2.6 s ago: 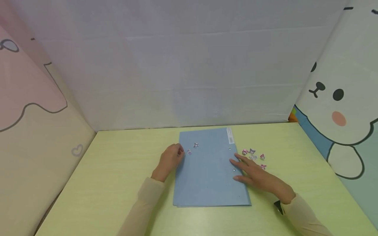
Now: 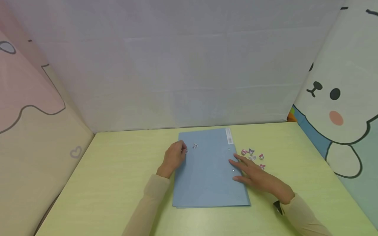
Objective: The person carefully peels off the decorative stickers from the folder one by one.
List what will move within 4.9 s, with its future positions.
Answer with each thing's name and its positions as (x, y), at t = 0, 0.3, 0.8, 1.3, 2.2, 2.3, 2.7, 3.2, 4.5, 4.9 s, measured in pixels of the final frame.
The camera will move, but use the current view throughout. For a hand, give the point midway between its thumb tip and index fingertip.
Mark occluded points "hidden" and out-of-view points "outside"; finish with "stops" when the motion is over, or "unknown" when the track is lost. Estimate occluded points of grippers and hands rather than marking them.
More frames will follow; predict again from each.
small pale pink-purple cartoon sticker: (187, 152) (184, 152) (180, 151) (174, 152) (167, 154) (167, 154) (166, 153) hidden hidden hidden
left hand: (184, 150) (182, 149) (178, 148) (172, 149) (165, 153) (165, 154) (165, 153) (167, 151) (179, 145) (184, 144)

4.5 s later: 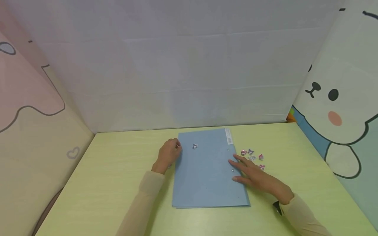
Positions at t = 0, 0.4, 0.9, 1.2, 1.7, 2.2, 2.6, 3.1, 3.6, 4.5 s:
dark purple and white cartoon sticker: (195, 146) (195, 146) (195, 146) (195, 146) (195, 146) (195, 146) (197, 148) (198, 150) (194, 150) (185, 153)
left hand: (179, 147) (184, 146) (189, 145) (191, 146) (193, 147) (194, 146) (194, 147) (195, 148) (191, 149) (183, 152)

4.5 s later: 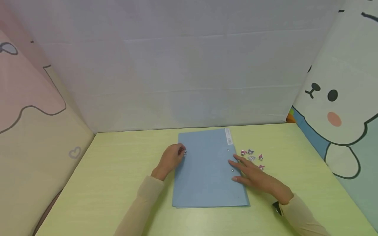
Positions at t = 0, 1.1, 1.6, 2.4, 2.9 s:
dark purple and white cartoon sticker: (185, 153) (172, 160) (169, 164) (164, 172) (163, 173)
left hand: (183, 152) (171, 159) (166, 163) (162, 171) (162, 171)

